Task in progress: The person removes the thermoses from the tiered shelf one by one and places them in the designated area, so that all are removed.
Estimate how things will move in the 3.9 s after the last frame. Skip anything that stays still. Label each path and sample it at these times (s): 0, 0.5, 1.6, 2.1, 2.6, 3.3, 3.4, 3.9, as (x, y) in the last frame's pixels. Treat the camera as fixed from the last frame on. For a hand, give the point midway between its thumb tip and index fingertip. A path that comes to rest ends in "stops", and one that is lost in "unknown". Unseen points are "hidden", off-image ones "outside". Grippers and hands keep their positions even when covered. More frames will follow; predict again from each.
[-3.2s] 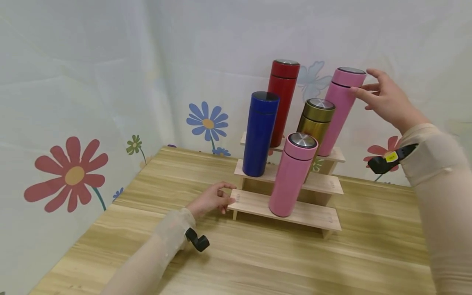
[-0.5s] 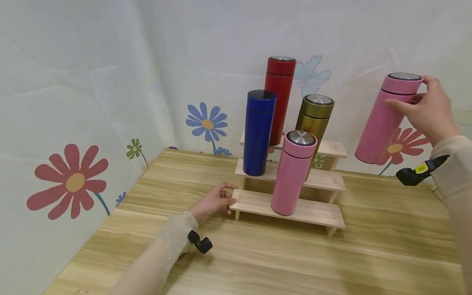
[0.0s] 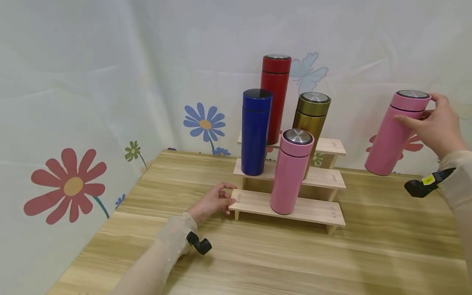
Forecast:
pink thermos: (395, 133) (395, 152) (398, 170) stops
right hand: (404, 104) (403, 128) (409, 148) (409, 151) (411, 143) (424, 107) (425, 103) (408, 70)

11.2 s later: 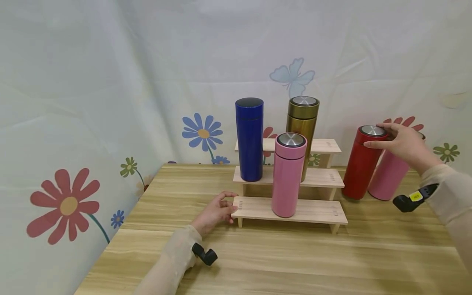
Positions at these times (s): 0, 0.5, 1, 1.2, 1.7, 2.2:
right hand: (362, 132) (360, 137) (364, 138) (366, 138) (373, 127) (370, 113)

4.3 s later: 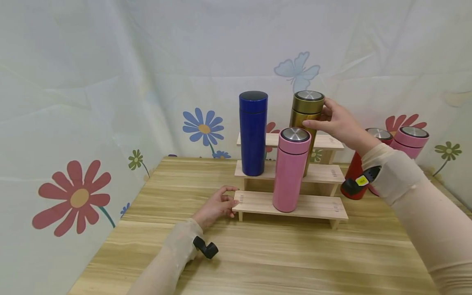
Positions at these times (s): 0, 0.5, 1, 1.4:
gold thermos: (305, 127) (307, 128) (315, 130) (329, 126)
right hand: (300, 113) (302, 112) (312, 108) (327, 103)

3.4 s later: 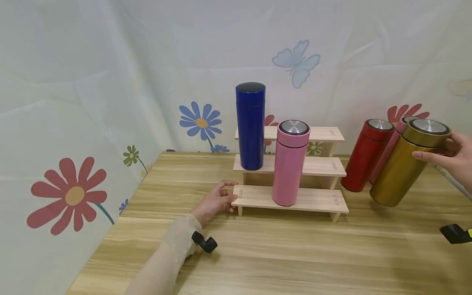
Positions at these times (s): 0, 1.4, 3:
gold thermos: (406, 162) (410, 177) (411, 178)
right hand: (407, 140) (412, 157) unknown

